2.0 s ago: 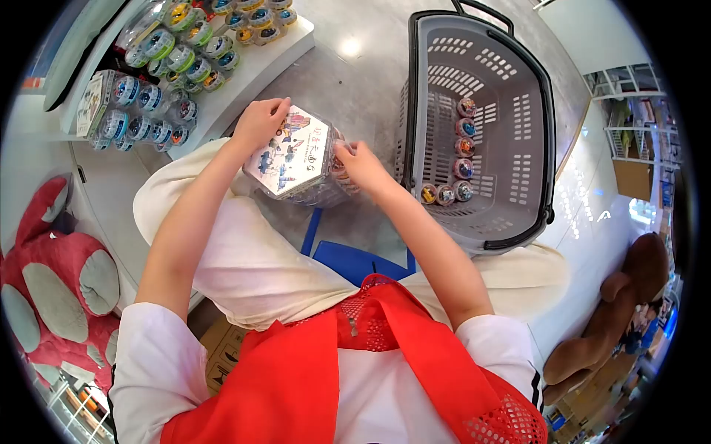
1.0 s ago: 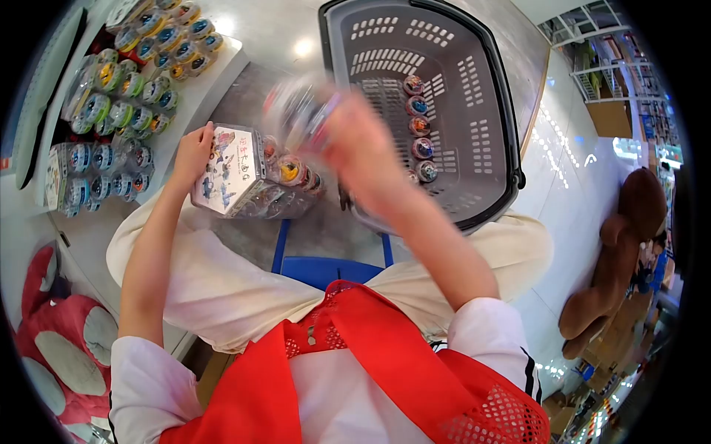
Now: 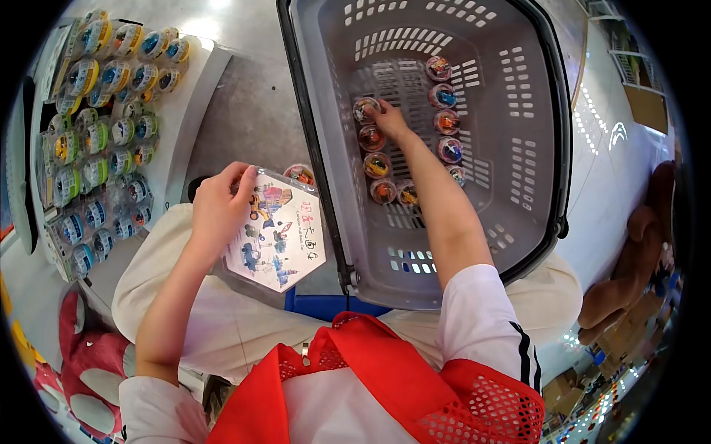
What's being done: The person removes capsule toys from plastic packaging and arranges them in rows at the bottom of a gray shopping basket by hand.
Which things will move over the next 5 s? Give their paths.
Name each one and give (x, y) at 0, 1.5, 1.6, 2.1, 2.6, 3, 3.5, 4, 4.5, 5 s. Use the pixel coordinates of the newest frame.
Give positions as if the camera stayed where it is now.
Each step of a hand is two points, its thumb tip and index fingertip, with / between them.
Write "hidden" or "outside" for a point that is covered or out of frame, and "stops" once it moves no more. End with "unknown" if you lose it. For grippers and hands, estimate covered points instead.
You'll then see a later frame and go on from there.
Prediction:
clear hexagonal plastic capsule package: (276, 228) (202, 228) (187, 224) (173, 189) (385, 242) (460, 234) (621, 191) (593, 196) (542, 187) (631, 239)
gray shopping basket: (428, 144) (428, 144) (428, 144) (428, 144) (428, 144) (428, 144) (428, 144) (434, 146) (414, 189) (422, 185)
pink capsule with multicolored toy: (366, 109) hidden hidden hidden hidden hidden (362, 124) stops
pink toy capsule: hidden hidden hidden hidden hidden (397, 61) (573, 67) (587, 69) (496, 102) (405, 143)
pink capsule with dark toy: hidden hidden hidden (250, 320) (374, 359) (398, 339) (551, 176) (489, 214) (438, 255) (572, 376)
pink capsule with red-orange toy: hidden (227, 285) (219, 293) (194, 289) (299, 329) (322, 293) (562, 79) (497, 126) (409, 195) (522, 367)
pink capsule with blue and dark toy: hidden hidden hidden (150, 237) (297, 270) (387, 214) (639, 133) (594, 128) (497, 146) (521, 341)
pink capsule with blue toy: hidden hidden hidden (218, 260) (403, 297) (475, 274) (625, 212) (580, 209) (519, 217) (590, 351)
pink capsule with orange and black toy: hidden hidden hidden (77, 165) (280, 167) (479, 115) hidden (657, 156) (583, 117) (510, 288)
left hand: (248, 170)/(246, 174) (118, 225)/(148, 207) (99, 235)/(125, 215) (52, 249)/(70, 190) (253, 276)/(309, 218) (330, 216)/(362, 160) (392, 279)/(403, 243) (325, 276)/(330, 263) (304, 323)/(312, 303) unknown
right hand: (362, 109)/(377, 99) (217, 216)/(213, 142) (206, 198)/(217, 114) unknown

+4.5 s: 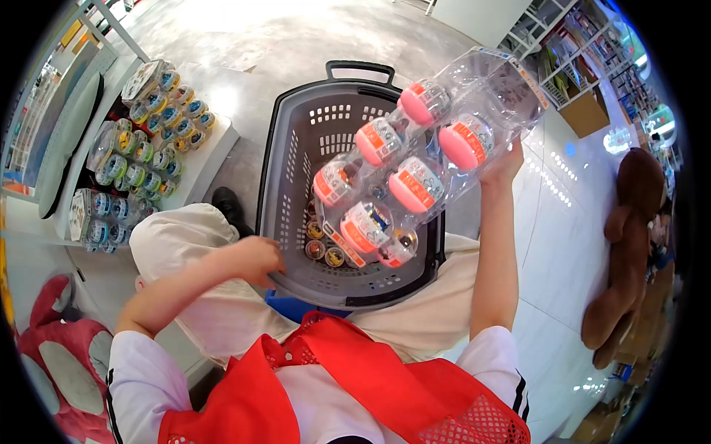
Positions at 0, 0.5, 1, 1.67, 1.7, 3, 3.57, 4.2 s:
clear hexagonal plastic capsule package: (422, 158) (356, 82) (344, 94) (358, 90) (360, 90) (364, 75) (357, 82) (337, 80)
pink toy capsule: (407, 140) (356, 188) stops
pink capsule with dark toy: (367, 226) (437, 173) (444, 126) (448, 84) (448, 82) (448, 68) (424, 113) (338, 164)
pink capsule with red-orange toy: (337, 181) (382, 178) (322, 73) (392, 87) (399, 91) (429, 81) (433, 97) (422, 95)
pink capsule with blue and dark toy: (380, 141) (366, 156) (399, 132) (398, 118) (398, 118) (398, 98) (393, 92) (378, 87)
pink capsule with blue toy: (417, 184) (421, 144) (414, 107) (406, 75) (407, 76) (406, 59) (396, 54) (379, 52)
pink capsule with orange and black toy: (424, 103) (331, 119) (354, 123) (348, 114) (349, 113) (353, 94) (348, 89) (342, 88)
left hand: (268, 282)/(276, 267) (246, 58)/(243, 31) (286, 100)/(270, 61) (281, 97)/(268, 73) (282, 96)/(268, 73) (358, 71)/(358, 38) (350, 46)/(345, 20) (327, 51)/(319, 27)
right hand: (516, 127)/(497, 113) outside/(332, 8) (305, 51)/(320, 69) (418, 26)/(423, 23) (438, 40)/(445, 34) (439, 72)/(468, 72) (468, 112)/(423, 114) (339, 156)/(338, 164)

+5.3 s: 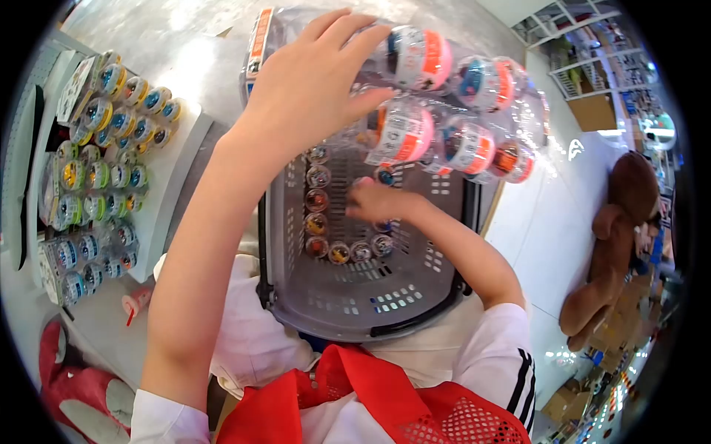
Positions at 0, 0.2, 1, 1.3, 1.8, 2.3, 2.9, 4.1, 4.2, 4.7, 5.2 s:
clear hexagonal plastic capsule package: (400, 98) (410, 102) (413, 111) (411, 105) (405, 102) (379, 86) (392, 94) (384, 91) (385, 91) (401, 93) (414, 94)
pink toy capsule: (363, 186) (363, 186) (363, 186) (363, 186) (363, 186) (363, 186) (365, 182) hidden hidden hidden (365, 170)
pink capsule with red-orange toy: (512, 160) (525, 184) (514, 170) (526, 199) (357, 146) (350, 143) (340, 139) stops
pink capsule with blue and dark toy: (467, 145) (468, 153) (466, 152) (465, 143) (464, 146) (440, 116) (447, 131) (431, 121) (431, 121) (469, 135) (467, 131)
pink capsule with blue toy: (484, 84) (488, 90) (486, 92) (485, 85) (482, 87) (451, 62) (458, 74) (439, 67) (438, 67) (483, 75) (489, 78)
pink capsule with orange and black toy: (400, 131) (399, 135) (397, 129) (397, 122) (398, 129) (389, 105) (392, 115) (386, 107) (386, 107) (404, 115) (400, 115)
left hand: (376, 86)/(386, 28) (368, 93)/(385, 33) (354, 97)/(372, 50) (351, 89)/(368, 43) (352, 74)/(351, 27) (359, 58)/(354, 16) (358, 56)/(348, 22) (356, 53)/(348, 26) (361, 54)/(351, 26) (365, 63)/(370, 13) (358, 83)/(374, 35)
right hand: (350, 215)/(357, 205) (423, 218)/(434, 225) (495, 147)/(525, 155) (550, 181)/(512, 160) (362, 137)/(351, 140) (336, 141)/(343, 140) (360, 190)/(362, 174) (360, 137)/(365, 141) (358, 138)/(364, 143) (360, 183)/(371, 170) (443, 126)/(496, 127)

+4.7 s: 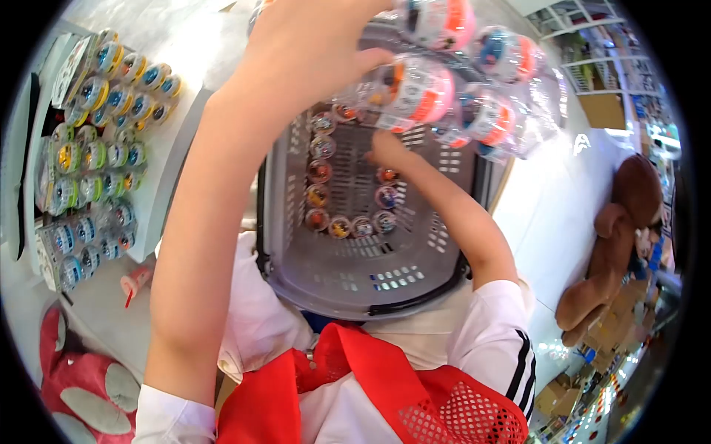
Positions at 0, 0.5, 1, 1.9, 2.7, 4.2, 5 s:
clear hexagonal plastic capsule package: (417, 67) (428, 70) (426, 71) (405, 51) stops
pink capsule with blue and dark toy: (489, 117) (477, 107) (453, 178) hidden hidden hidden hidden
pink capsule with blue toy: (507, 55) (509, 61) (507, 60) (493, 34) (494, 38) (486, 38) (485, 36)
pink capsule with orange and black toy: (419, 90) (412, 91) (411, 88) (417, 71) stops
left hand: (378, 32)/outside (368, 55)/(387, 6) (362, 57)/(384, 5) (369, 32)/outside (372, 30)/outside (363, 29)/outside (372, 30)/outside
right hand: (364, 162)/(376, 149) (457, 106)/(512, 112) (501, 187)/(442, 159) (386, 125)/(388, 129) (387, 137)/(387, 130) (378, 122)/(384, 114) (359, 116)/(369, 116)

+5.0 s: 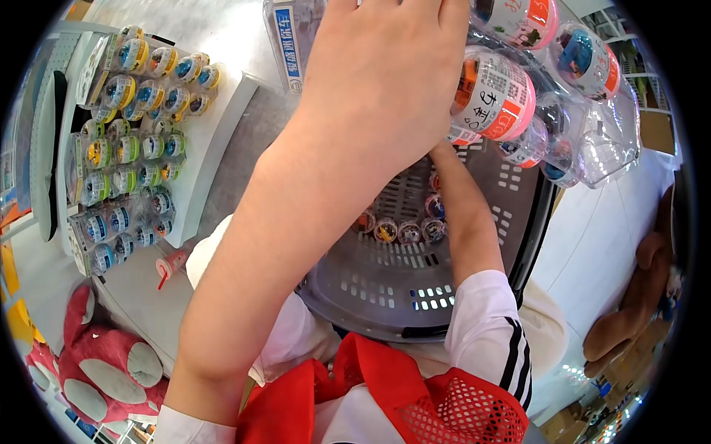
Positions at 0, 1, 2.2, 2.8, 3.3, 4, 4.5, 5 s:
clear hexagonal plastic capsule package: (478, 69) (478, 82) (486, 77) (503, 88) (496, 77) (485, 75) (492, 86) (480, 100)
pink capsule with blue toy: (584, 61) (582, 67) (593, 71) (582, 68) (577, 60) (632, 104) (379, 242) (422, 121)
pink capsule with orange and black toy: (492, 94) (492, 99) (491, 100) (479, 116) (479, 101) (480, 98) (482, 100) (482, 119)
left hand: (433, 30)/outside (431, 18)/outside (432, 28)/outside (412, 69)/outside (406, 64)/outside (403, 59)/outside (407, 62)/outside (434, 9)/outside
right hand: (414, 116)/(425, 116) (358, 183)/(367, 195) (403, 119)/(420, 105) (560, 64)/(591, 47) (550, 47)/(586, 31) unknown

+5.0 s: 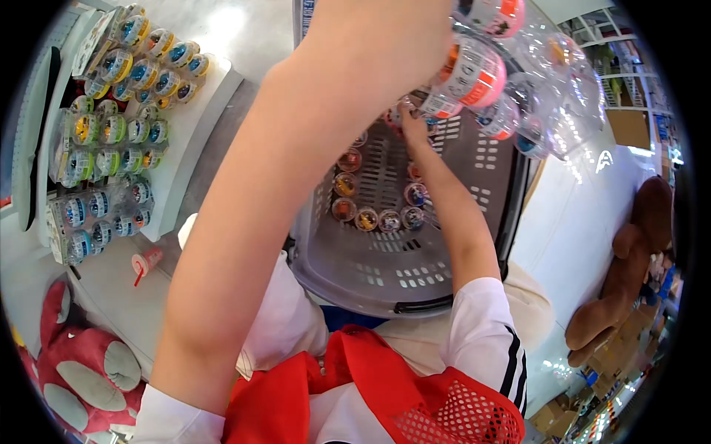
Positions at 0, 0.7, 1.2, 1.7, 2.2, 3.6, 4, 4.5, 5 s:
clear hexagonal plastic capsule package: (467, 58) (468, 47) (468, 46) (487, 54) (481, 57) (467, 60) (451, 32) (474, 45) (490, 50)
pink capsule with blue toy: (402, 113) hidden hidden (379, 122) stops
pink capsule with orange and black toy: (469, 72) (463, 59) (466, 59) (482, 69) (477, 74) (411, 138) (403, 125) stops
left hand: outside outside outside outside (424, 15)/outside (420, 0)/outside outside outside (399, 14)/outside
right hand: (399, 103)/(396, 110) (381, 111)/(398, 106) (368, 129)/(387, 116) (381, 143)/(391, 131) (449, 85)/(510, 80) (399, 133)/(419, 127) (395, 139)/(407, 116) (411, 139)/(424, 120) (464, 233)/(469, 204)

